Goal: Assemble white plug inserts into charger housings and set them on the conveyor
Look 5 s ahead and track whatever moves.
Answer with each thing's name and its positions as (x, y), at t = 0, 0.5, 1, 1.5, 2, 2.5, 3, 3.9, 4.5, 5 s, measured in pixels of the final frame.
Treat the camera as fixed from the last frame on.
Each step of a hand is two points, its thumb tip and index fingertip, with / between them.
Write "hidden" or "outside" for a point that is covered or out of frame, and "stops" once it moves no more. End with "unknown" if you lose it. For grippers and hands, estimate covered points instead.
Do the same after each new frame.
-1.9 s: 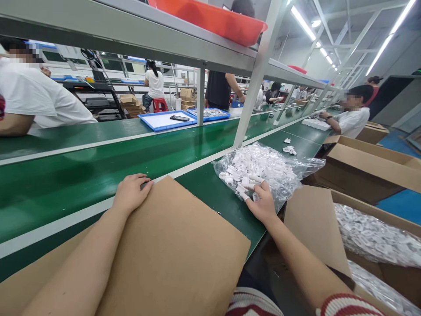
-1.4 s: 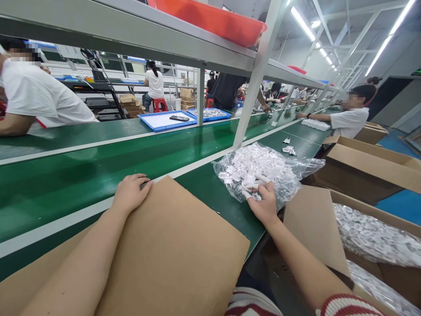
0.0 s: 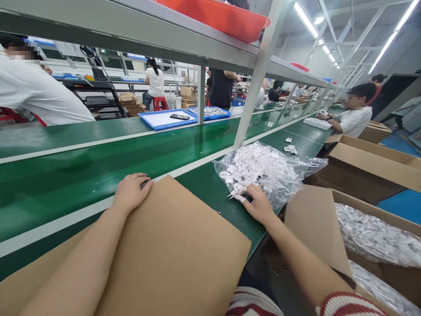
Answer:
right hand: (239, 195)/(242, 197) (243, 194)/(242, 193) (246, 191)/(246, 189) (249, 192)/(249, 189) (246, 192)/(242, 187) (248, 196)/(241, 193) (246, 197)/(243, 197) (244, 198)/(237, 193) (240, 199)/(236, 193) (237, 198)/(238, 194)

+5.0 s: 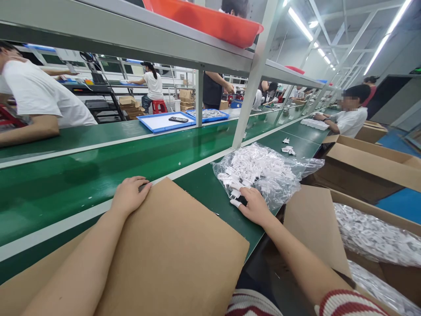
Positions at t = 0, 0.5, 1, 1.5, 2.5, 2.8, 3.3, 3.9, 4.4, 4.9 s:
right hand: (236, 199)/(236, 196) (238, 195)/(238, 199) (242, 194)/(243, 202) (247, 191)/(243, 184) (238, 198)/(233, 195) (245, 194)/(240, 185) (234, 199)/(234, 189) (240, 198)/(241, 203) (235, 200)/(235, 197) (238, 200)/(239, 200)

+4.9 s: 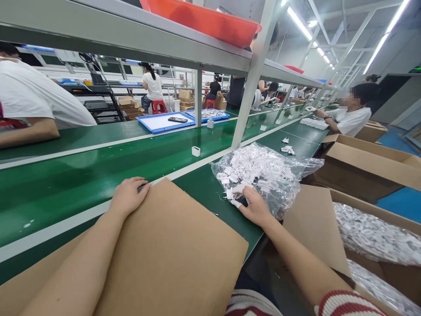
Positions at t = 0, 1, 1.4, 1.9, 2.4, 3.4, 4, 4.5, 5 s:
white charger housing: (196, 151) (196, 151) (196, 151) (196, 151) (159, 161) (200, 219) (197, 223) (197, 224) (205, 226)
white plug insert: hidden hidden (245, 186) (258, 175) (262, 176) (238, 233) (196, 228) (199, 223) (213, 226)
left hand: (149, 184)/(148, 185) (149, 183)/(148, 185) (148, 184)/(146, 182) (146, 178)/(140, 182) (153, 167)/(151, 161) (207, 225)/(200, 215) (206, 227)/(199, 220) (201, 225)/(190, 227) (203, 225)/(190, 227)
right hand: (238, 200)/(239, 200) (237, 199)/(236, 196) (242, 196)/(240, 189) (245, 199)/(241, 190) (244, 194)/(239, 184) (222, 206)/(223, 194) (209, 217)/(199, 215) (207, 219)/(196, 216) (211, 218)/(200, 198)

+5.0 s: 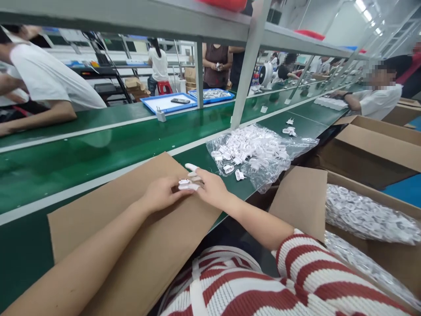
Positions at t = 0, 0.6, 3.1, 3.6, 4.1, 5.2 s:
white charger housing: (185, 186) (125, 144) outside outside outside hidden
white charger housing: (252, 110) (252, 110) (252, 110) (252, 110) (252, 110) (171, 142)
white plug insert: (185, 182) (119, 142) outside outside outside hidden
white plug insert: (239, 175) (224, 172) hidden hidden (223, 183) (222, 174)
left hand: (190, 191)/(181, 192) (130, 150)/(123, 150) (164, 166)/(164, 161) (164, 166)/(164, 162) (164, 166)/(163, 162) (175, 142)/(171, 139)
right hand: (196, 185)/(187, 169) (230, 181)/(221, 176) unknown

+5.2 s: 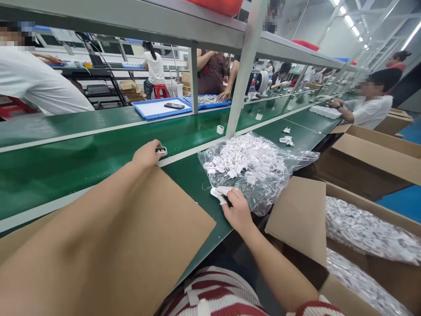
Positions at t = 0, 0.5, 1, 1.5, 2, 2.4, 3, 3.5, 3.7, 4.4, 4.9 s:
white charger housing: (161, 151) (153, 217) (126, 234) (139, 226) (145, 222) (151, 225) (160, 224) (160, 228) (157, 233) (164, 232) (157, 219)
white plug insert: (216, 192) (187, 206) (151, 217) (152, 215) (156, 213) (157, 212) (161, 219) (162, 223) (166, 230) (166, 238) (159, 216)
left hand: (165, 152)/(160, 149) (167, 214)/(165, 201) (169, 222)/(169, 213) (168, 221)/(166, 218) (168, 221)/(166, 219) (168, 228)/(172, 217) (155, 228)/(171, 221) (158, 231)/(174, 221) (155, 226)/(176, 223) (169, 245)/(174, 219) (167, 223)/(170, 211)
right hand: (225, 196)/(217, 192) (192, 206)/(199, 191) (177, 214)/(164, 211) (178, 215)/(164, 214) (174, 216)/(162, 203) (175, 229)/(168, 209) (180, 226)/(172, 216) (175, 231)/(172, 219) (175, 232)/(174, 222) (177, 232)/(174, 228) (180, 225)/(178, 203)

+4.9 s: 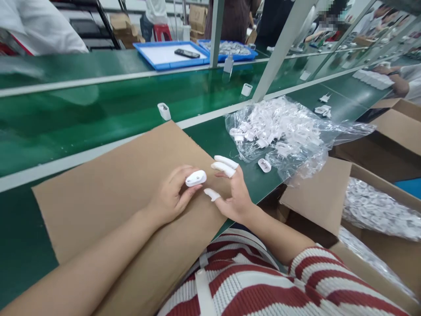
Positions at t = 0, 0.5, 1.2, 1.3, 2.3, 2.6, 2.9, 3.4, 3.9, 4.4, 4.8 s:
white charger housing: (195, 179) (127, 114) (71, 125) (71, 125) (71, 125) (71, 125) (71, 125) (71, 125) hidden hidden hidden
white charger housing: (164, 111) (164, 111) (125, 119) (122, 120) (188, 167) (189, 167) (189, 168) (191, 170) stops
white plug insert: (196, 176) (115, 108) (62, 115) (62, 115) (62, 115) (62, 115) (62, 115) hidden hidden hidden hidden
white plug insert: (264, 165) (263, 162) (272, 169) (273, 169) (222, 180) (214, 174) (215, 166) (204, 165) (193, 164) stops
left hand: (199, 185)/(201, 174) (116, 107)/(133, 127) unknown
right hand: (214, 188)/(217, 165) (262, 165)/(255, 162) (267, 169)/(263, 160) (269, 168)/(265, 160) (214, 188)/(219, 169) (208, 186)/(212, 160) (209, 176)/(210, 156) (201, 166)/(201, 164) (196, 166)/(191, 161) (199, 168)/(195, 166) (201, 167)/(195, 166)

